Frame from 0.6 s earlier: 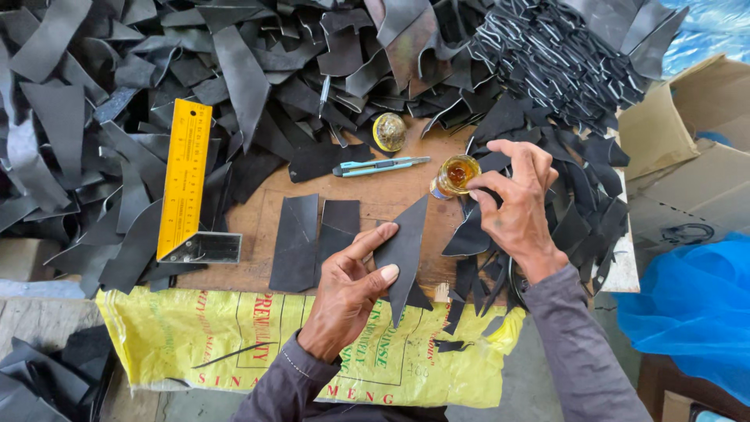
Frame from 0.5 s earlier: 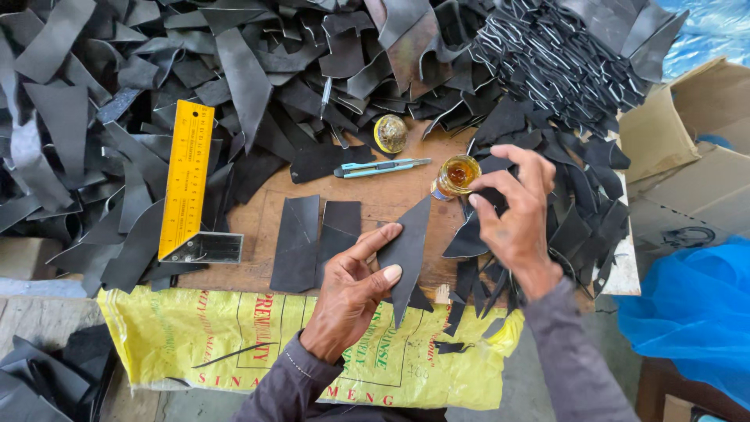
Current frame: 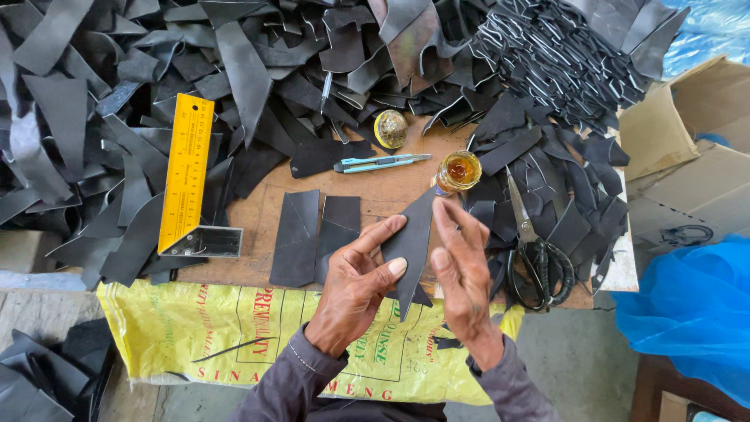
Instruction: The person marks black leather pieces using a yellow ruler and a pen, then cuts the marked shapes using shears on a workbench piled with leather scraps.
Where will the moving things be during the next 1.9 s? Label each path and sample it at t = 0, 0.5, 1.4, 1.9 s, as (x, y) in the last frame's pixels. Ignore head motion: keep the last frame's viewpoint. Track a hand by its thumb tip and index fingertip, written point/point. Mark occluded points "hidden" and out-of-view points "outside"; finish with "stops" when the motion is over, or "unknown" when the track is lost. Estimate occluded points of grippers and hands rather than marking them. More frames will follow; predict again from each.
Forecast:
right hand: (438, 252)/(438, 205) (422, 290)/(423, 261) (449, 250)/(451, 204) (423, 288)/(426, 242)

